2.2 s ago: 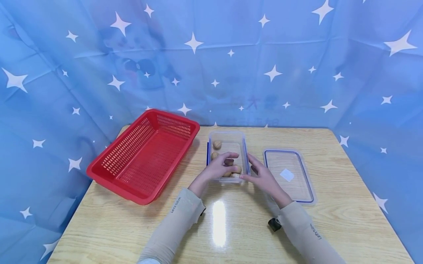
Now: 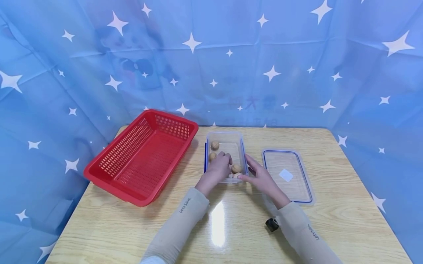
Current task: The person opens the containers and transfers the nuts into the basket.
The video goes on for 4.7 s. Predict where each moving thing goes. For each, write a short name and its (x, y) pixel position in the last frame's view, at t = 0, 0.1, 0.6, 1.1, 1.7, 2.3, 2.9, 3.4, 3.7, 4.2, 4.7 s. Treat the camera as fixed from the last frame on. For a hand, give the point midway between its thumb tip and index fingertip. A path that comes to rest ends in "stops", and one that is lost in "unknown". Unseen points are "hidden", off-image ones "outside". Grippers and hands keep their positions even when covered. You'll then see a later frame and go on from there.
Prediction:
light brown walnut: (236, 169) (236, 169) (236, 169) (237, 170) (238, 167) (238, 163) (236, 158) (233, 152) (230, 145) (222, 129) (207, 116)
left hand: (236, 168) (236, 164) (243, 161) (245, 165) (245, 166) (244, 162) (241, 157) (239, 150) (236, 143) (227, 128) (212, 114)

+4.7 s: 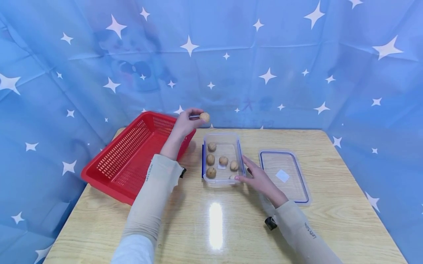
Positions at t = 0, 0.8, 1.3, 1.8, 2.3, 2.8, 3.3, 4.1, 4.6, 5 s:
light brown walnut: (205, 117) (175, 113) (171, 122) (171, 134) (171, 142) (171, 146) stops
left hand: (209, 115) (179, 112) (174, 121) (174, 132) (176, 140) (176, 144) (176, 143) (173, 137) (173, 130) (175, 124)

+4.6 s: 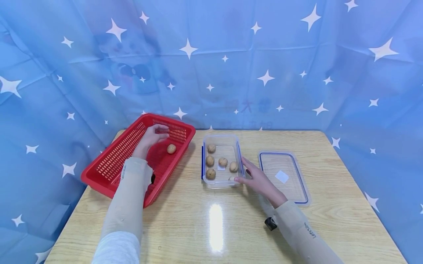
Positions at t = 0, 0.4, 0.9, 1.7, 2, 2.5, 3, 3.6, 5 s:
left hand: (172, 131) (175, 125) (180, 115) (199, 113) (207, 117) (216, 127) (224, 138) (233, 151) (242, 165)

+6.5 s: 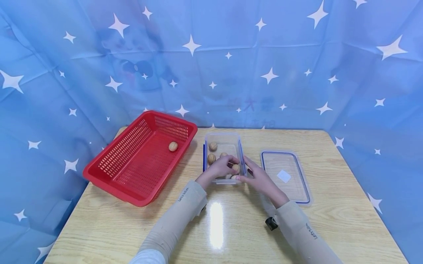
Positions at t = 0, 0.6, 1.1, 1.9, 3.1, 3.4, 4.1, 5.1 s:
light brown walnut: (236, 169) (236, 169) (236, 169) (236, 169) (235, 164) (233, 160) (229, 152) (218, 135)
left hand: (244, 167) (243, 168) (243, 168) (243, 168) (241, 164) (239, 160) (236, 151) (224, 134)

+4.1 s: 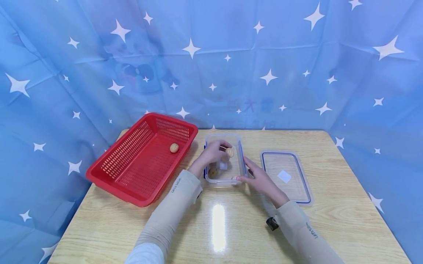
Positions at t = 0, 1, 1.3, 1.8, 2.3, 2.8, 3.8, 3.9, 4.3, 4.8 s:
light brown walnut: (229, 153) (218, 136) (213, 132) (201, 129) (190, 126) (180, 125) (168, 131) (168, 132) (166, 138) (166, 148)
left hand: (236, 152) (224, 135) (219, 130) (207, 127) (196, 124) (186, 123) (173, 129) (172, 130) (170, 138) (172, 146)

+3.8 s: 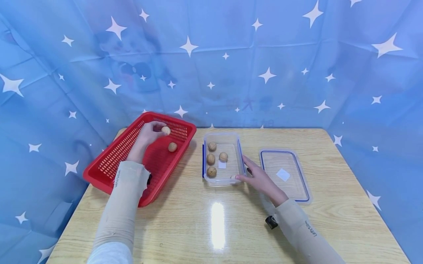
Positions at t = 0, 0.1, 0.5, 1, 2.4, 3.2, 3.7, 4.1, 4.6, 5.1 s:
light brown walnut: (166, 131) (165, 132) (163, 138) (164, 148) (165, 152) stops
left hand: (170, 128) (170, 129) (168, 137) (170, 146) (168, 137) (174, 124) (182, 118) (191, 116) (200, 118) (207, 123)

